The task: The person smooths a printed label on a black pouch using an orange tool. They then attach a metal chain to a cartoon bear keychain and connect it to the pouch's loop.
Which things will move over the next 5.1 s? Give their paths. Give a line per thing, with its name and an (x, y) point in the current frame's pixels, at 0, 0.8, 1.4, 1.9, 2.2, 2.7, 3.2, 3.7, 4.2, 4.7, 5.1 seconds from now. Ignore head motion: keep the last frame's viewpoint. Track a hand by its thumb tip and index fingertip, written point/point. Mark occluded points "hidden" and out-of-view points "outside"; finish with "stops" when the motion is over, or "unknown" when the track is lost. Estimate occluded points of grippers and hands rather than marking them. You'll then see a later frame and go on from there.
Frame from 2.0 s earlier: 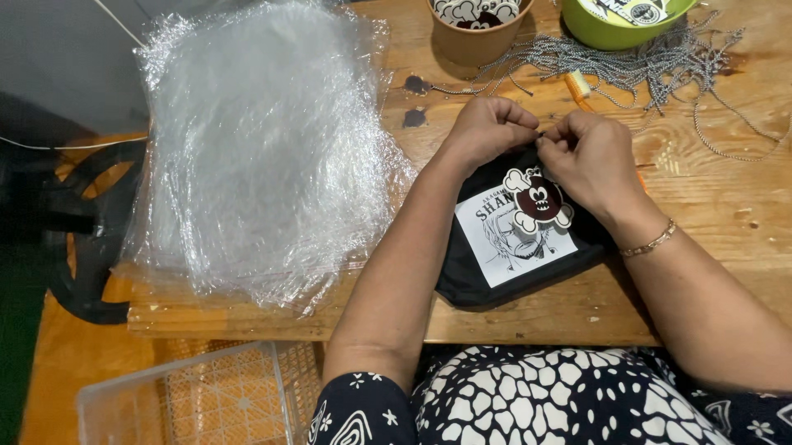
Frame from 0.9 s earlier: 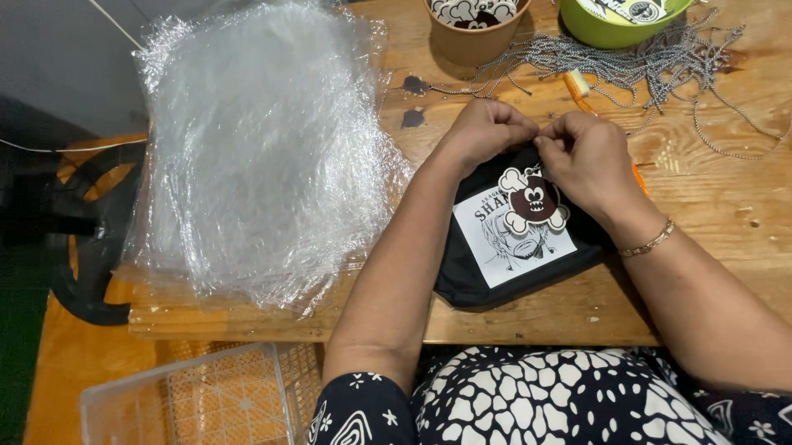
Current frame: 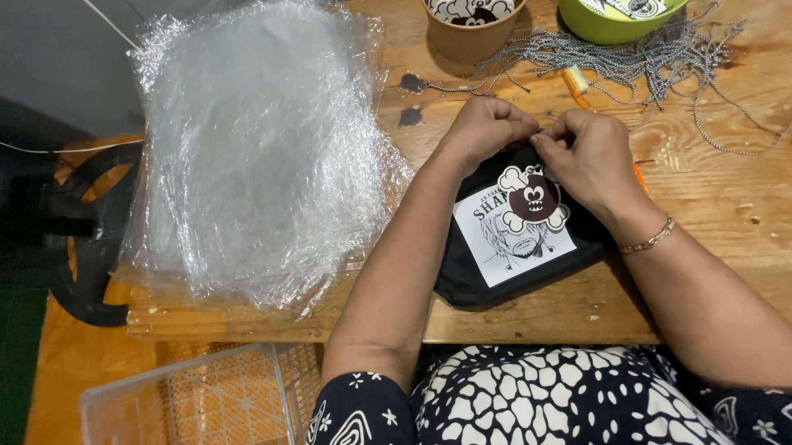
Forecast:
left hand: (534, 131)/(534, 125) (532, 131)/(540, 114) (525, 136)/(541, 130) (535, 137)/(541, 130) (535, 140)/(541, 133) (534, 128)/(537, 117) (530, 138)/(536, 113) (532, 136)/(537, 113) (530, 139)/(534, 115) (531, 141)/(530, 109) (528, 145)/(524, 109)
right hand: (540, 142)/(544, 141) (533, 141)/(539, 139) (535, 137)/(544, 137) (538, 141)/(542, 140) (544, 140)/(546, 139) (542, 128)/(546, 143) (552, 129)/(552, 138) (542, 137)/(550, 148) (540, 139)/(543, 151) stops

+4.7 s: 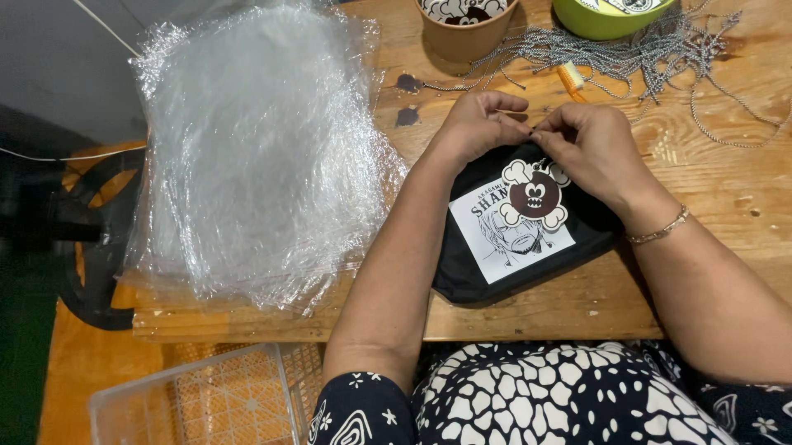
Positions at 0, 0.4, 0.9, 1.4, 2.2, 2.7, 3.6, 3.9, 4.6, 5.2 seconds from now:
left hand: (528, 138)/(527, 106) (525, 142)/(521, 106) (526, 144)/(510, 108) (525, 141)/(525, 106) (525, 143)/(530, 104) (523, 141)/(526, 107) (525, 138)/(522, 107) (525, 140)/(533, 117) (530, 139)/(529, 138) (531, 142)/(522, 145)

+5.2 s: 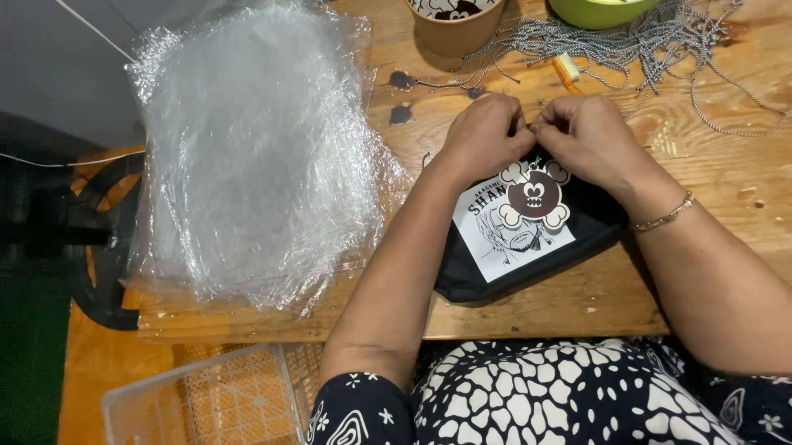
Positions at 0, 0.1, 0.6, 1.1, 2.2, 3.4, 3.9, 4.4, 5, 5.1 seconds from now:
skull-and-crossbones keychain tag with chain: (533, 194) (534, 194) (533, 194) (535, 194) (536, 190) (552, 173) (552, 171) stops
left hand: (526, 136)/(518, 140) (528, 137)/(516, 138) (530, 115)/(520, 123) (526, 133)/(530, 124) (527, 118)/(528, 119) (552, 139)/(544, 139) (545, 124)/(551, 120) (547, 128)/(553, 110) (537, 105)/(538, 107) (540, 105)/(540, 109)
right hand: (539, 134)/(541, 138) (540, 134)/(540, 137) (536, 135)/(533, 132) (535, 133)/(535, 133) (551, 116)/(546, 117) (577, 95)/(557, 98) (628, 44)/(595, 59) (588, 78)/(586, 82) (567, 108)/(547, 110) (564, 135)/(552, 118)

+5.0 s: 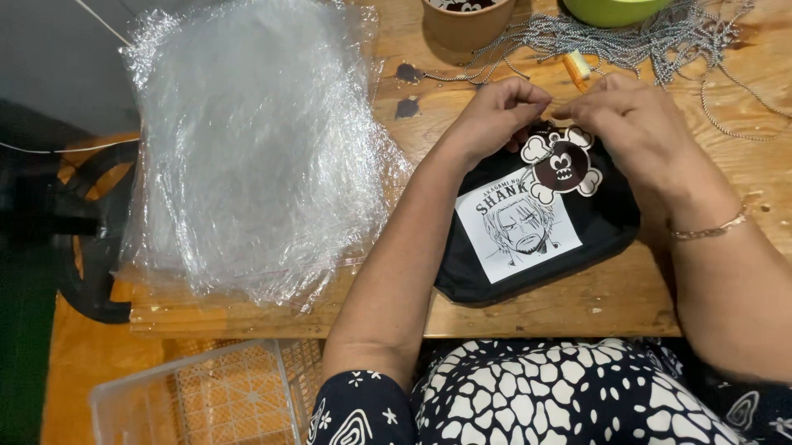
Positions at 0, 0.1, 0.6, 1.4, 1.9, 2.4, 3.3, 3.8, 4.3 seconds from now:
skull-and-crossbones keychain tag with chain: (562, 166) (562, 166) (561, 171) (581, 202) (574, 184) (570, 183) (571, 180) stops
left hand: (545, 103)/(546, 105) (548, 103)/(548, 107) (545, 109)/(547, 106) (549, 112)/(547, 103) (550, 105)/(546, 96) (562, 111)/(566, 89) (550, 109)/(544, 113) (559, 111)/(553, 105) (560, 119)/(559, 109)
right hand: (579, 107)/(557, 108) (574, 134)/(561, 116) (543, 171)/(536, 156) (544, 202)/(553, 201) (547, 138)/(549, 143) (552, 118)/(551, 125) (552, 119)/(552, 126) (557, 108)/(558, 116) (571, 117)/(563, 119)

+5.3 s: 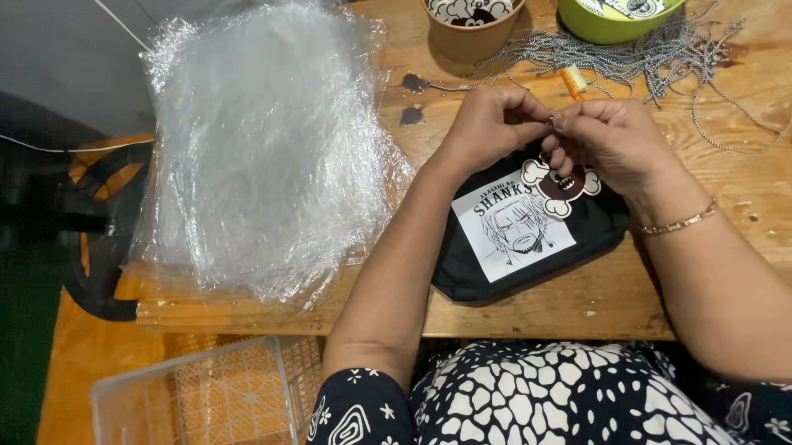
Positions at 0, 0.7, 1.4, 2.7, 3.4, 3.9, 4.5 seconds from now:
left hand: (551, 126)/(550, 122) (547, 127)/(549, 113) (548, 123)/(548, 123) (534, 128)/(541, 120) (533, 128)/(539, 106) (546, 122)/(547, 116) (556, 131)/(550, 128)
right hand: (555, 126)/(550, 130) (551, 123)/(549, 129) (563, 119)/(556, 131) (551, 138)/(551, 133) (547, 149)/(552, 144) (547, 128)/(564, 114) (540, 137)/(546, 129)

